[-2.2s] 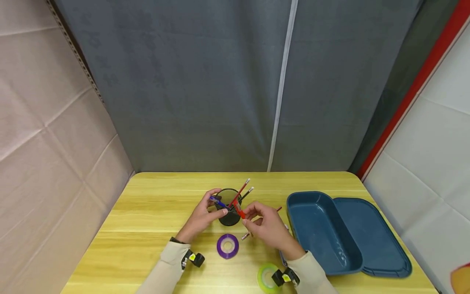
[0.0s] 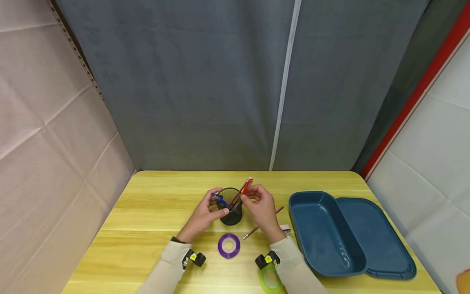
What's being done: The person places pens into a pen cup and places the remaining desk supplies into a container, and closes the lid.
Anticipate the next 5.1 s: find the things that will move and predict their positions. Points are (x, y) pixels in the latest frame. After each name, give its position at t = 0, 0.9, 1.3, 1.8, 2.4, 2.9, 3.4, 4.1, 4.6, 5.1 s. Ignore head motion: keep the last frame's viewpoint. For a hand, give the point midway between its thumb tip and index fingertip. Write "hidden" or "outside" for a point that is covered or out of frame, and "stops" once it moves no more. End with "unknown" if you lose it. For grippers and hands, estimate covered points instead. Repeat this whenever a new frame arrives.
red pen: (242, 194) (236, 201) stops
right hand: (243, 195) (242, 196) (243, 196) (245, 198) (249, 207) (249, 219) (248, 226) (246, 229) (249, 230) (247, 235)

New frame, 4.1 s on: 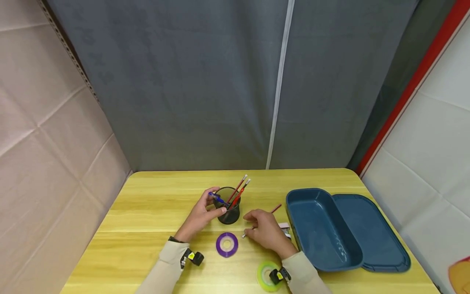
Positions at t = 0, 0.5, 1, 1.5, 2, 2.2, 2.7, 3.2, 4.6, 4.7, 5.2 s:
red pencil with eraser: (256, 225) (262, 218) (264, 225) (265, 228) (264, 227) (264, 226) (264, 222) (262, 222) (247, 193) (247, 191) (244, 189)
right hand: (244, 227) (247, 229) (245, 234) (242, 236) (238, 230) (237, 228) (237, 220) (239, 213) (254, 178) stops

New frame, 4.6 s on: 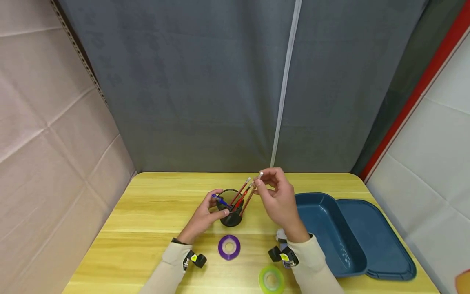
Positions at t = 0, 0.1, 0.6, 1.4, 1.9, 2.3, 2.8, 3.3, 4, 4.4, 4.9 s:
red pencil with eraser: (250, 194) (251, 192) (247, 190) (243, 197) (241, 201) (240, 202) (239, 206) stops
left hand: (224, 202) (225, 202) (225, 202) (225, 202) (224, 203) (225, 203) (225, 202) (219, 207) (220, 229) (221, 238) (226, 240)
right hand: (257, 180) (259, 178) (260, 179) (253, 185) (255, 185) (255, 186) (258, 190) (263, 198) (295, 213) (327, 216) (346, 222)

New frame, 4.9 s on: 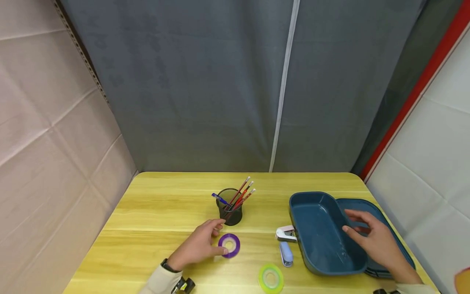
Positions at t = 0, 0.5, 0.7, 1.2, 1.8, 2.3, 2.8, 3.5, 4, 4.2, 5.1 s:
purple tape roll: (229, 246) (229, 246) (229, 245) (229, 245) (229, 245) (231, 245) (232, 244) (237, 239) (243, 229) (247, 226) (286, 224)
left hand: (226, 238) (228, 242) (228, 244) (228, 248) (228, 248) (229, 246) (229, 244) (233, 239) (240, 228) (244, 225) (284, 223)

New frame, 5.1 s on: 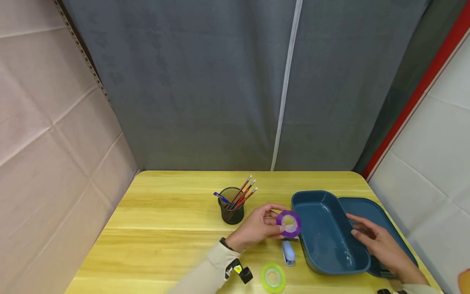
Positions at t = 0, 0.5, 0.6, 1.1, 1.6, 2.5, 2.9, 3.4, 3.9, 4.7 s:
purple tape roll: (289, 224) (305, 229) (306, 230) (309, 233) stops
left hand: (287, 223) (304, 228) (306, 228) (311, 230) (312, 231) (301, 228) (293, 238) (280, 260) (278, 277) (274, 283)

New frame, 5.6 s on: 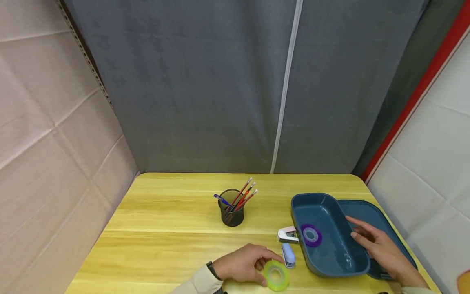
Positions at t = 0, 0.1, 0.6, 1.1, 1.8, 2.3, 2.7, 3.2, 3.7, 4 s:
green tape roll: (275, 275) (276, 273) (278, 272) (281, 260) (297, 236) (308, 231) (313, 228) (321, 228) (328, 232) (331, 235)
left hand: (277, 277) (276, 274) (277, 269) (278, 255) (293, 233) (305, 228) (310, 225) (319, 225) (328, 229) (333, 232)

